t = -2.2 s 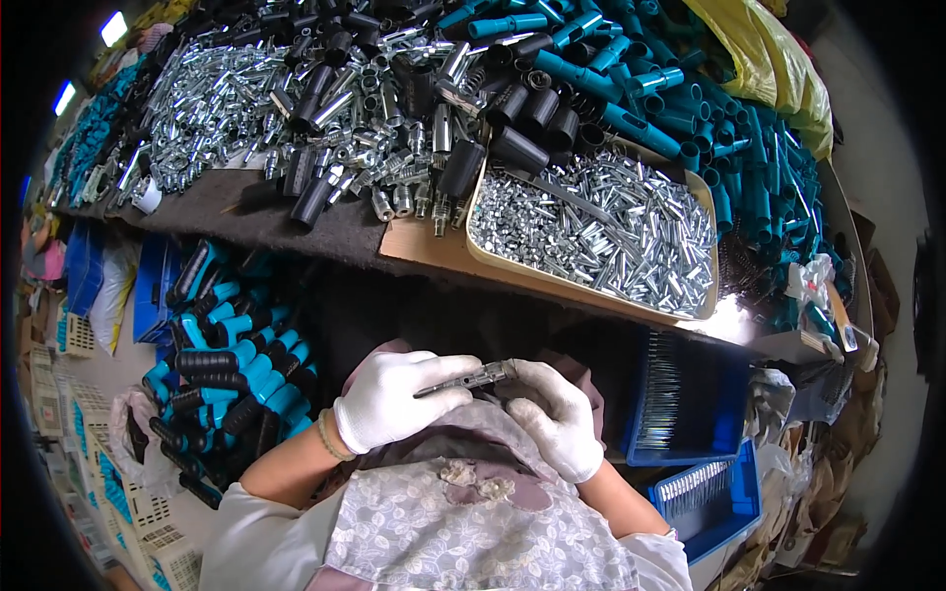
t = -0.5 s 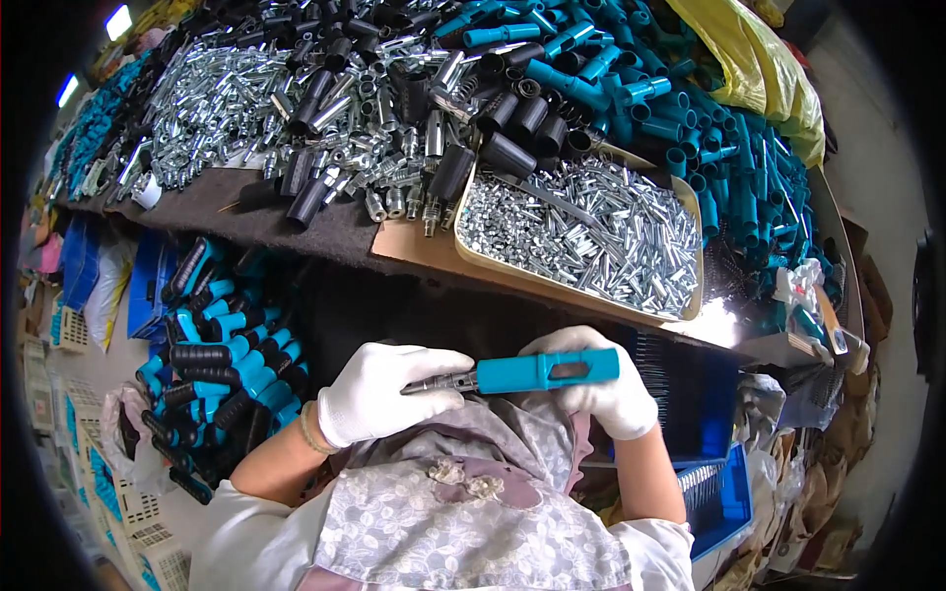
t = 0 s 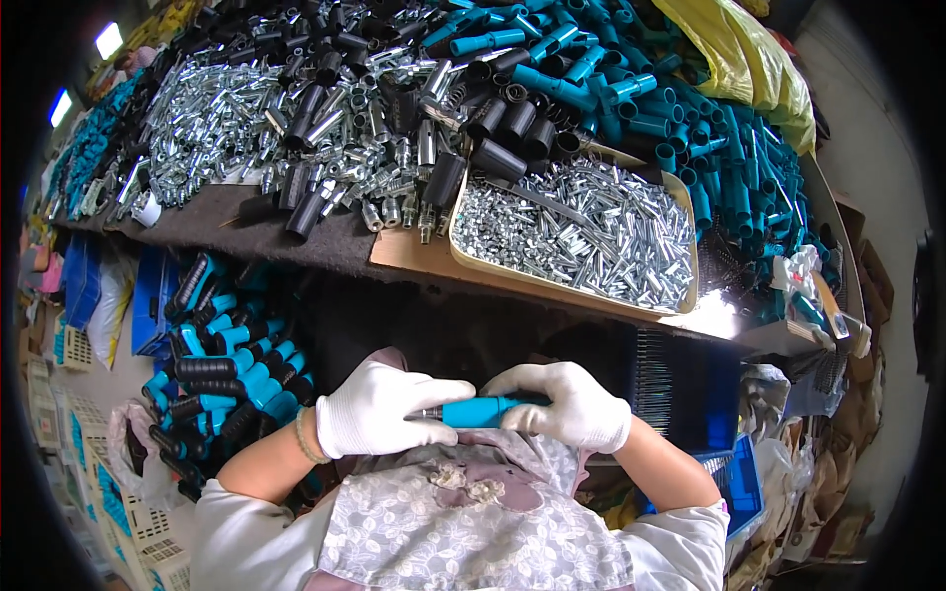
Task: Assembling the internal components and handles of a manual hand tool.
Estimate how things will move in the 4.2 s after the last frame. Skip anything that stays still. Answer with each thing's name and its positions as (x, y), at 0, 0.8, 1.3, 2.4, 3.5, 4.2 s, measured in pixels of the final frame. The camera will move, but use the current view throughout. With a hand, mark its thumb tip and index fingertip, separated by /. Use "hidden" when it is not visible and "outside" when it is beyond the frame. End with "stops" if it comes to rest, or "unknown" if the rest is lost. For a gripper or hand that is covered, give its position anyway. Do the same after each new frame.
steel inner barrel mechanism: (427, 414) (442, 403) (451, 396) hidden hidden hidden
teal slotted tube housing: (495, 412) (493, 415) (530, 394) (496, 380) (467, 382) (483, 366)
left hand: (454, 441)/(469, 390) (468, 445)/(484, 392) (466, 419)/(474, 377) (479, 407)/(494, 359) (457, 401)/(468, 354) (455, 395)/(467, 345)
right hand: (504, 418)/(494, 388) (503, 416)/(488, 375) (538, 403)/(530, 361) (556, 273)/(556, 265) (497, 390)/(489, 376) (514, 370)/(514, 357)

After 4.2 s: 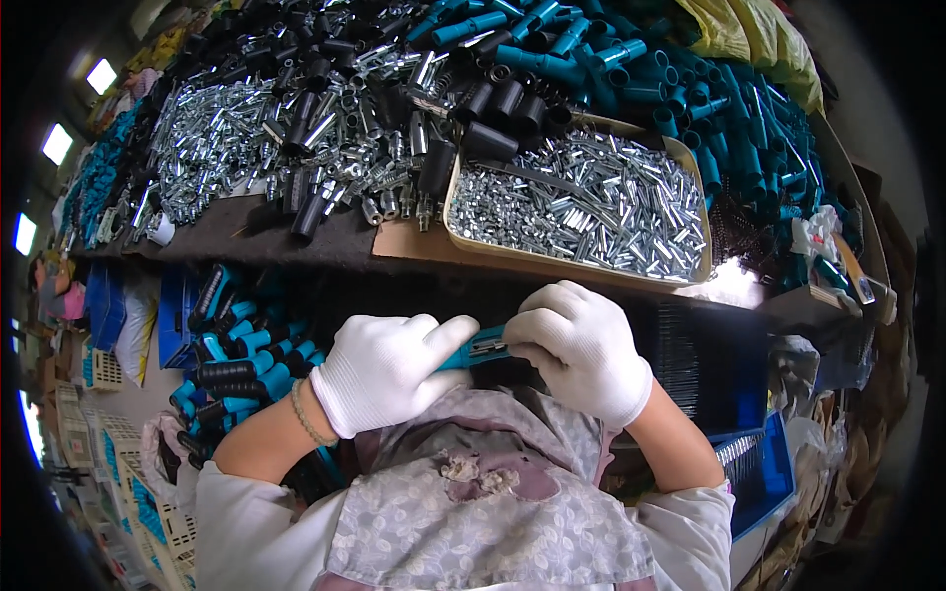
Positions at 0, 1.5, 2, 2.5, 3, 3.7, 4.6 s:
teal slotted tube housing: (480, 349) (485, 373) (491, 375) (477, 342) (476, 342) (478, 357) (469, 368)
left hand: (461, 381)/(469, 329) (471, 394)/(483, 351) (477, 399)/(490, 353) (457, 366)/(467, 322) (464, 368)/(469, 323) (473, 377)/(489, 295) (479, 387)/(477, 305)
right hand: (519, 352)/(516, 338) (513, 368)/(519, 356) (515, 390)/(528, 362) (520, 239)/(525, 230) (544, 199)/(546, 191) (485, 333)/(497, 329) (500, 381)/(482, 342)

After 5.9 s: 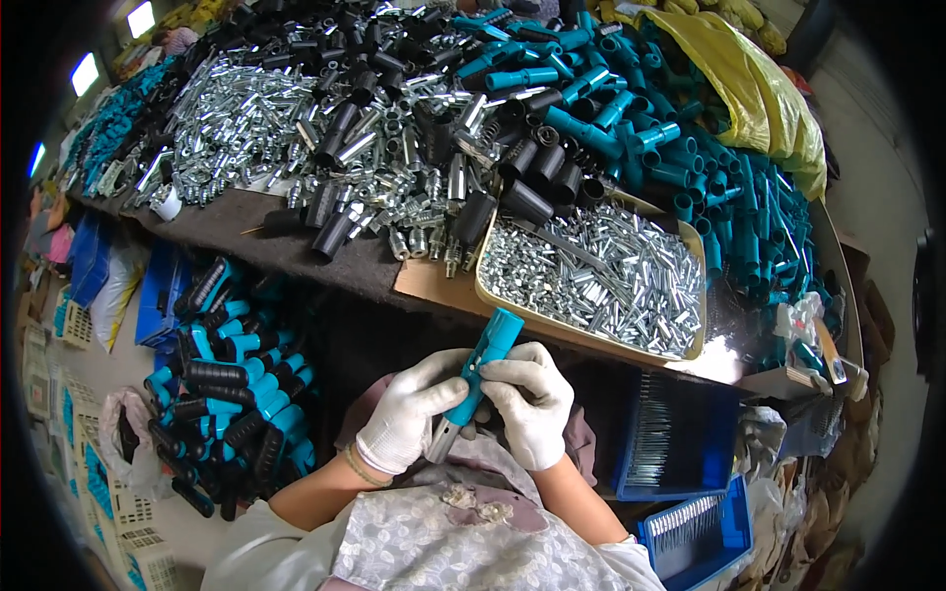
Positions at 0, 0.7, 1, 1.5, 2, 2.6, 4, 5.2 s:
steel inner barrel mechanism: (442, 440) (381, 438) (351, 419) (334, 412) (399, 452) hidden hidden hidden
teal slotted tube housing: (482, 366) (419, 362) (360, 338) (326, 328) (444, 397) (486, 408) (454, 401) (482, 314)
black grip sleeve: (321, 204) (321, 204) (321, 204) (337, 199) (489, 335) (515, 394) (493, 393) (474, 319)
left hand: (464, 379)/(480, 360) (405, 384)/(422, 356) (346, 362)/(368, 336) (299, 342)/(332, 322) (427, 392)/(451, 382) (525, 437)/(514, 364) (489, 425)/(491, 360) (487, 352)/(480, 298)
right hand: (484, 383)/(484, 373) (419, 369)/(425, 338) (343, 350)/(359, 328) (340, 181)/(348, 168) (507, 342)/(504, 294) (517, 413)/(535, 366) (512, 379)/(514, 349) (720, 183)/(703, 161)

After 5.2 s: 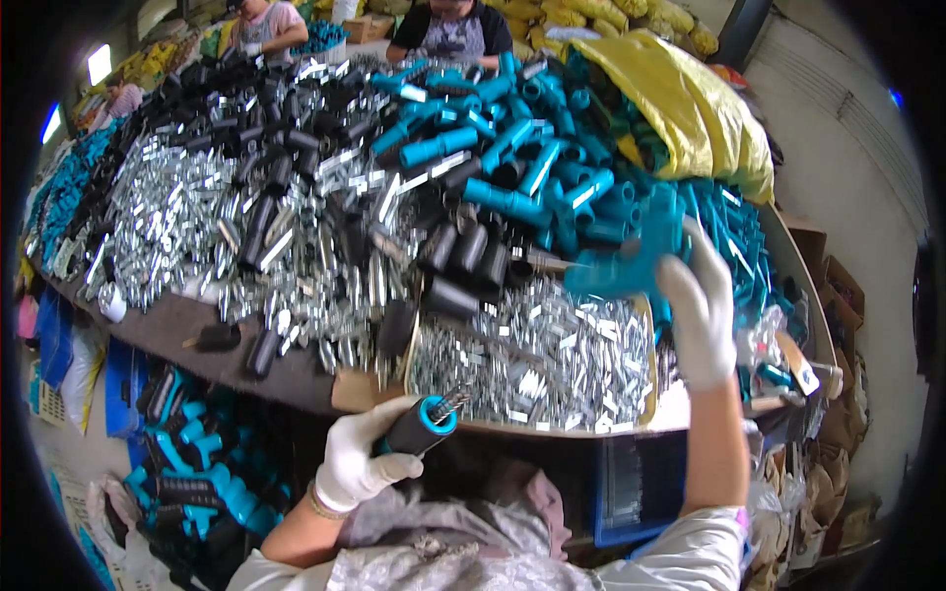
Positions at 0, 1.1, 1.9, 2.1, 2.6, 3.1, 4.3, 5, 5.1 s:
steel inner barrel mechanism: hidden hidden hidden hidden hidden hidden (427, 466) (409, 479) (410, 481)
teal slotted tube housing: (420, 426) (371, 552) (376, 534) (354, 482) (382, 538) (380, 492) (449, 497) (438, 501) (440, 503)
black grip sleeve: (412, 431) (411, 554) (409, 533) (381, 470) (413, 538) (404, 478) hidden hidden hidden
teal and black pistol handle: (645, 254) (513, 513) (497, 517) (458, 452) (503, 528) (477, 463) (485, 556) (518, 518) (522, 520)
left hand: (428, 469)/(418, 404) (400, 574)/(410, 548) (390, 557)/(387, 520) (377, 501)/(364, 476) (405, 552)/(402, 522) (402, 507)/(386, 485) (345, 362)/(321, 354) (380, 471)/(374, 437) (385, 476)/(379, 442)
right hand: (667, 261)/(647, 227) (483, 567)/(445, 561) (542, 463)/(507, 434) (515, 485)/(501, 452) (534, 464)/(508, 448) (509, 483)/(498, 461) (430, 511)/(422, 477) (411, 507)/(413, 463) (413, 509)/(416, 464)

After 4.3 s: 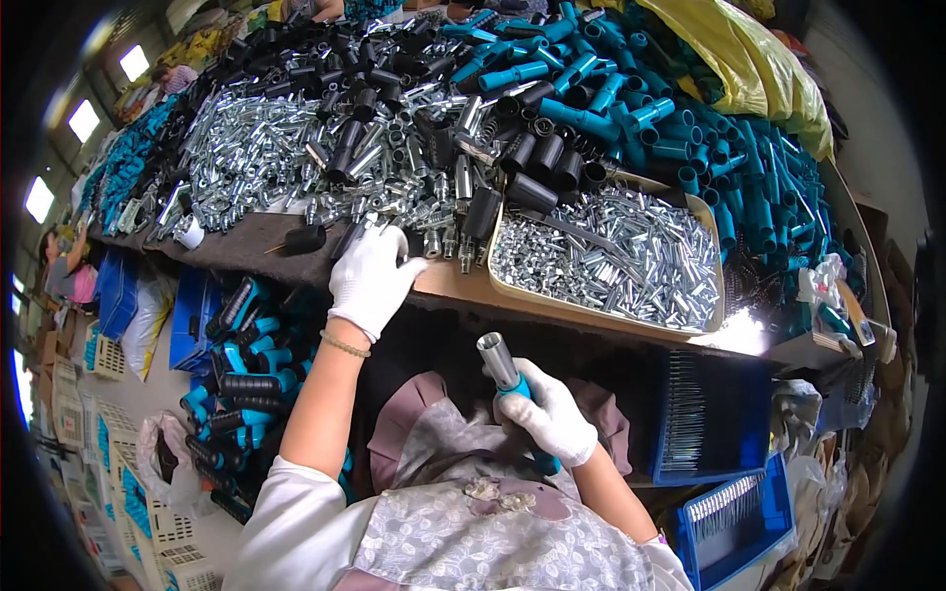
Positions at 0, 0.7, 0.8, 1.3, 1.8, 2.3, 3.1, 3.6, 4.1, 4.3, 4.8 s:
steel inner barrel mechanism: (497, 359) (478, 371) (479, 373) (481, 386) (484, 396) (488, 401) (479, 406) (479, 392) (497, 424) (484, 389) hidden
teal slotted tube housing: (516, 393) (505, 396) (507, 398) (515, 406) (522, 413) (522, 416) (516, 420) hidden hidden hidden hidden
teal and black pistol handle: (547, 461) (583, 419) (587, 421) (594, 422) (594, 424) (595, 426) (592, 426) (637, 412) (602, 404) (587, 401) (573, 387)
steel nozzle tip: hidden (439, 336) (442, 340) (441, 358) (451, 373) (462, 382) (440, 383) (445, 380) hidden hidden hidden
left hand: (422, 262)/(399, 255) (451, 355)/(447, 322) (455, 361)/(452, 327) (455, 372)/(457, 353) (450, 403)/(464, 386) (453, 400)/(470, 366) (452, 399)/(450, 371) (449, 378)/(451, 372) (444, 438)/(485, 425) (468, 381)/(475, 349) (478, 560)/(499, 542)
right hand: (496, 404)/(490, 373) (477, 403)/(483, 355) (479, 404)/(486, 355) (488, 411)/(489, 381) (490, 422)/(490, 392) (493, 421)/(491, 390) (484, 428)/(483, 399) (488, 419)/(495, 380) (495, 443)/(477, 428) (464, 386)/(474, 360) (474, 473)/(455, 459)

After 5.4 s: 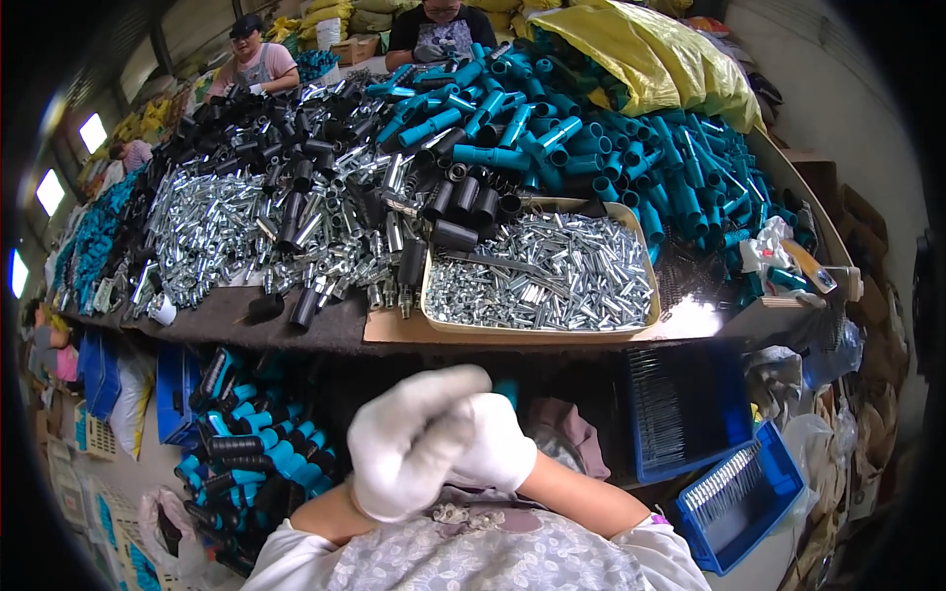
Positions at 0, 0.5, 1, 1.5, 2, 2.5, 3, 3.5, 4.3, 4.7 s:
teal and black pistol handle: (506, 393) (495, 412) (497, 407) (498, 402) (499, 397) (506, 401) (514, 405) (523, 409) hidden hidden
left hand: (470, 417)/(465, 374) (463, 472)/(459, 478) (444, 571)/(459, 573) (463, 494)/(477, 492) (461, 442)/(471, 428) (487, 512)/(510, 500) (486, 480)/(500, 472) (465, 468)/(473, 448) (451, 447)/(478, 379) (489, 457)/(488, 433)
right hand: (426, 436)/(425, 419) (428, 477)/(418, 464) (437, 515)/(415, 495) (433, 472)/(424, 445) (422, 459)/(430, 437) (440, 463)/(434, 443) (445, 461)/(442, 436) (437, 467)/(434, 441) (456, 492)/(443, 472) (500, 457)/(507, 450)

